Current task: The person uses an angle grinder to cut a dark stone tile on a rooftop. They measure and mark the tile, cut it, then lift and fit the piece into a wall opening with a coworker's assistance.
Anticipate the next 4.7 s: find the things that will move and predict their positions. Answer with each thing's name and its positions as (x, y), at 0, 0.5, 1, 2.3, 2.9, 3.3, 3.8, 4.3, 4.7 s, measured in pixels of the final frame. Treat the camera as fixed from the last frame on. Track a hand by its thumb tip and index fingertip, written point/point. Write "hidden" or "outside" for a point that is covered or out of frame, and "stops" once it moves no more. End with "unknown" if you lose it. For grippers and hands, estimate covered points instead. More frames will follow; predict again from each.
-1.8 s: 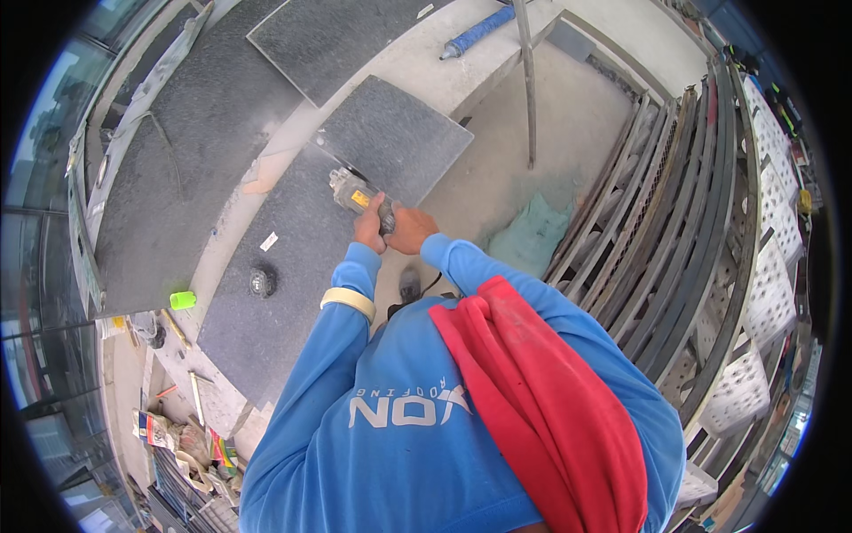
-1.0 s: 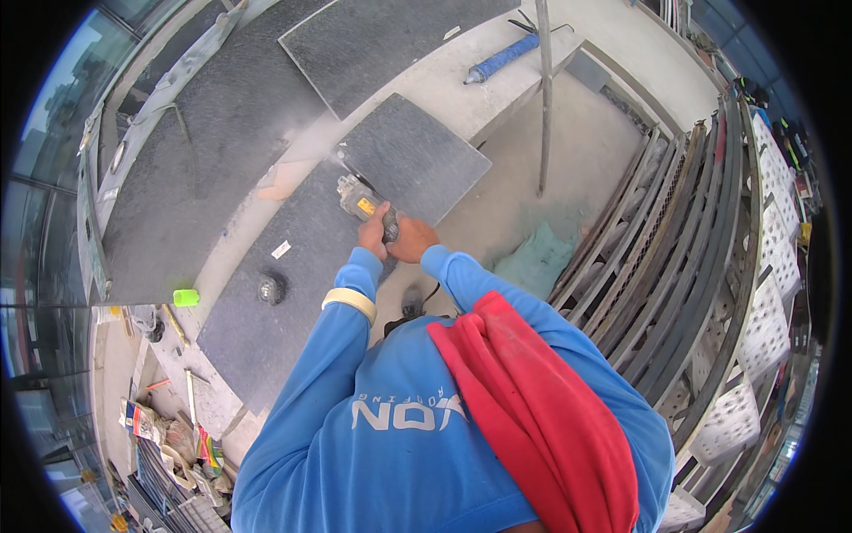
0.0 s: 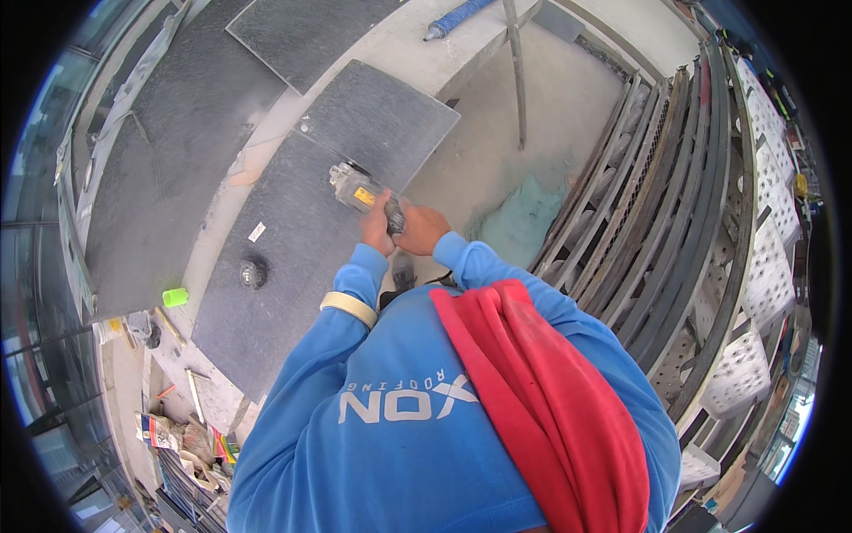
grey angle grinder with yellow label: (363, 195) (354, 187) (363, 193) (371, 201) (365, 195) (375, 203) (380, 207) (385, 212) (389, 214)
left hand: (385, 189)/(389, 195) (374, 182)/(377, 187) (385, 190)/(389, 195) (391, 197)/(396, 202) (384, 190)/(389, 198) (395, 200)/(400, 206) (400, 204)/(405, 210) (406, 208)/(410, 213) (408, 211)/(412, 215)
right hand: (399, 237)/(406, 209) (387, 228)/(394, 204) (398, 237)/(405, 211) (406, 245)/(414, 222) (399, 239)/(407, 215) (412, 248)/(418, 222) (415, 254)/(423, 228) (420, 258)/(428, 234) (423, 259)/(430, 237)

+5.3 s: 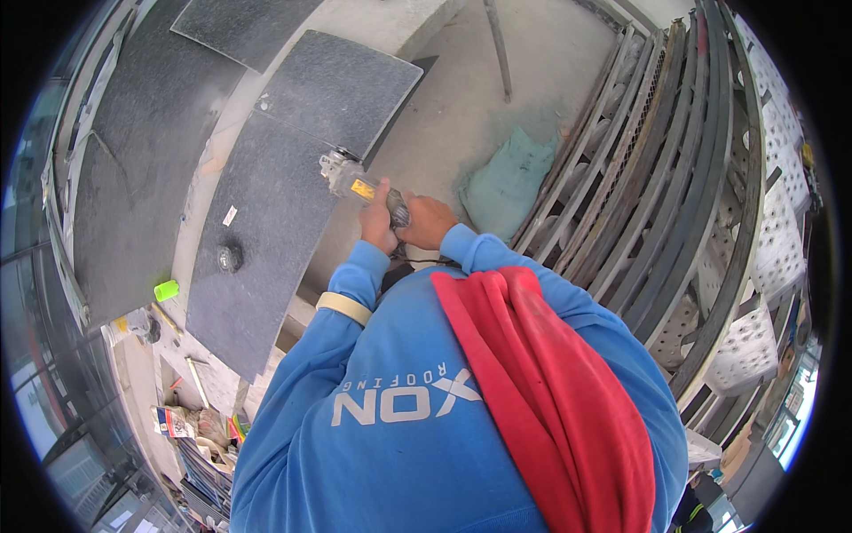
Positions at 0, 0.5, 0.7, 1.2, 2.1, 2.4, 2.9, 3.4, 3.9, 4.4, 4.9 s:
grey angle grinder with yellow label: (362, 187) (367, 189) (370, 190) (373, 191) (358, 181) (345, 173) (330, 164) (340, 169) (331, 165) (333, 167) (347, 177)
left hand: (383, 181)/(391, 187) (389, 185)/(395, 191) (391, 186)/(396, 190) (394, 188)/(398, 193) (380, 175)/(384, 181) (367, 166)/(373, 175) (350, 157)/(356, 166) (361, 164)/(368, 170) (352, 157)/(357, 166) (354, 160)/(360, 167) (368, 172)/(374, 178)
right hand: (402, 231)/(408, 204) (410, 233)/(413, 203) (412, 234)/(415, 204) (414, 235)/(417, 203) (396, 221)/(403, 196) (382, 214)/(390, 189) (364, 202)/(371, 177) (374, 208)/(379, 186) (365, 203)/(373, 180) (369, 207)/(375, 182) (386, 220)/(391, 196)

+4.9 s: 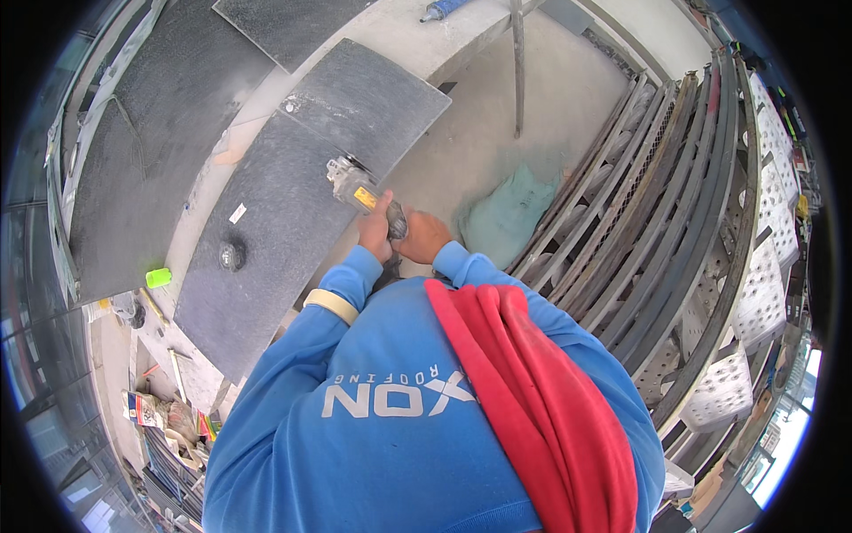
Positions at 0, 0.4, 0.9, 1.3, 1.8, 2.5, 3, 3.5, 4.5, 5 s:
grey angle grinder with yellow label: (365, 195) (371, 200) (381, 208) (390, 214) (389, 212) (371, 197) (361, 187) (352, 182) (379, 203) (367, 193)
left hand: (385, 193)/(389, 199) (391, 198)/(396, 205) (403, 207)/(406, 213) (411, 213)/(412, 218) (412, 211)/(413, 219) (393, 193)/(396, 203) (383, 186)/(386, 194) (374, 179)/(377, 187) (402, 202)/(404, 209) (390, 191)/(394, 200)
right hand: (398, 242)/(405, 219) (406, 249)/(413, 220) (417, 257)/(424, 228) (425, 261)/(431, 230) (424, 257)/(432, 231) (401, 240)/(412, 218) (391, 232)/(401, 210) (383, 224)/(391, 202) (412, 248)/(420, 226) (399, 238)/(408, 217)

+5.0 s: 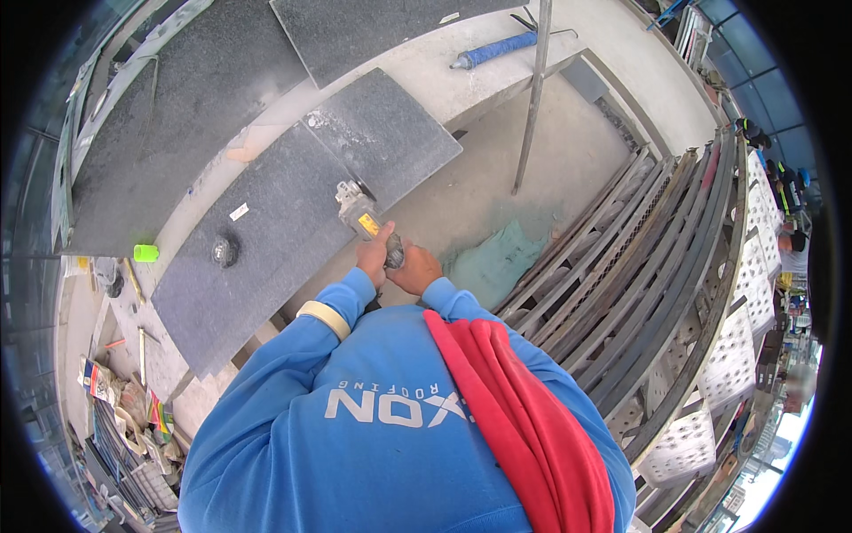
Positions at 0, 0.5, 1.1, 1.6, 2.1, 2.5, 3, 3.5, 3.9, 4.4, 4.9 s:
grey angle grinder with yellow label: (367, 221) (359, 212) (359, 213) (375, 232) (382, 242) (382, 241) (371, 227) (363, 216) (355, 208) (352, 203) (349, 199)
left hand: (389, 224)/(390, 233) (380, 214)/(379, 223) (379, 214)/(381, 222) (397, 236)/(398, 244) (403, 246)/(402, 253) (401, 244)/(403, 251) (393, 230)/(393, 239) (382, 218)/(382, 226) (376, 210)/(375, 218) (372, 203)/(372, 210) (368, 198)/(367, 205)
right hand: (389, 270)/(401, 251) (381, 260)/(394, 238) (380, 261)/(394, 240) (400, 285)/(410, 263) (408, 294)/(418, 269) (407, 292)/(418, 266) (395, 277)/(407, 256) (384, 265)/(396, 243) (377, 257)/(390, 235) (373, 252)/(386, 229) (369, 246)/(383, 225)

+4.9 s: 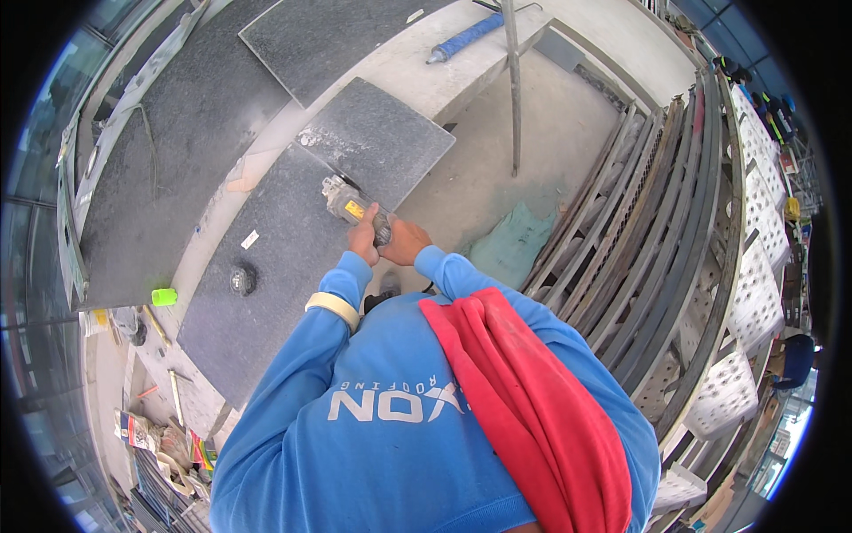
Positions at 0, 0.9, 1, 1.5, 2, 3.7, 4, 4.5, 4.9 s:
grey angle grinder with yellow label: (354, 208) (366, 218) (364, 218) (367, 221) (386, 235) (377, 242) (376, 234) (357, 214) (380, 232)
left hand: (373, 203)/(373, 211) (385, 216)/(389, 224) (383, 215)/(386, 223) (384, 219)/(389, 224) (405, 233)/(411, 242) (393, 228)/(405, 237) (391, 226)/(404, 236) (372, 211)/(379, 218) (400, 231)/(404, 237)
right hand: (382, 250)/(392, 227) (396, 263)/(404, 240) (394, 262)/(403, 240) (398, 265)/(405, 244) (418, 281)/(424, 261) (401, 275)/(406, 256) (402, 273)/(408, 250) (387, 257)/(395, 237) (413, 277)/(419, 256)

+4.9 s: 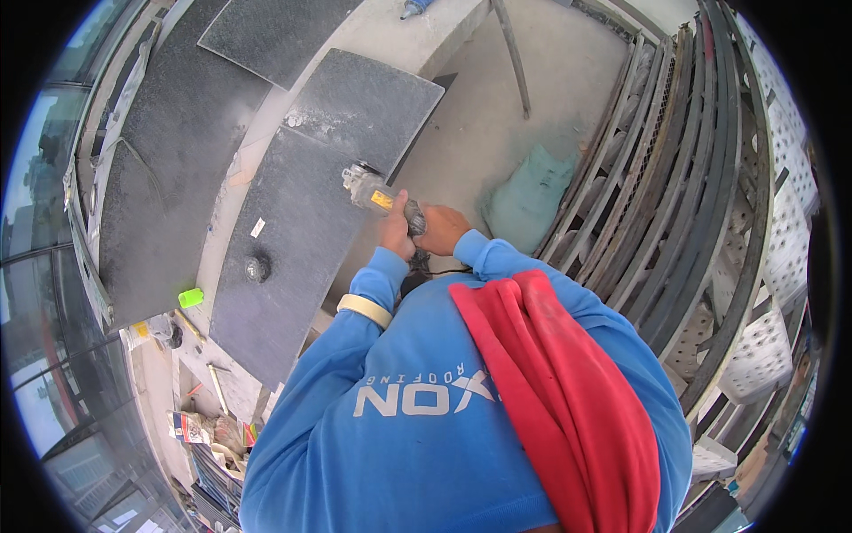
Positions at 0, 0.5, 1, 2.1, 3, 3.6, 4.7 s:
grey angle grinder with yellow label: (381, 197) (393, 203) (399, 208) (370, 179) (335, 218) (267, 267) (234, 353)
left hand: (401, 193)/(407, 198) (412, 198)/(420, 206) (420, 205)/(426, 213) (391, 174)/(394, 182) (359, 210)/(350, 209) (294, 262)/(292, 260) (244, 360)/(241, 361)
right hand: (420, 239)/(424, 216) (433, 245)/(437, 220) (440, 251)/(444, 225) (399, 220)/(407, 199) (381, 252)/(369, 211) (313, 297)/(305, 275) (318, 290)/(309, 270)

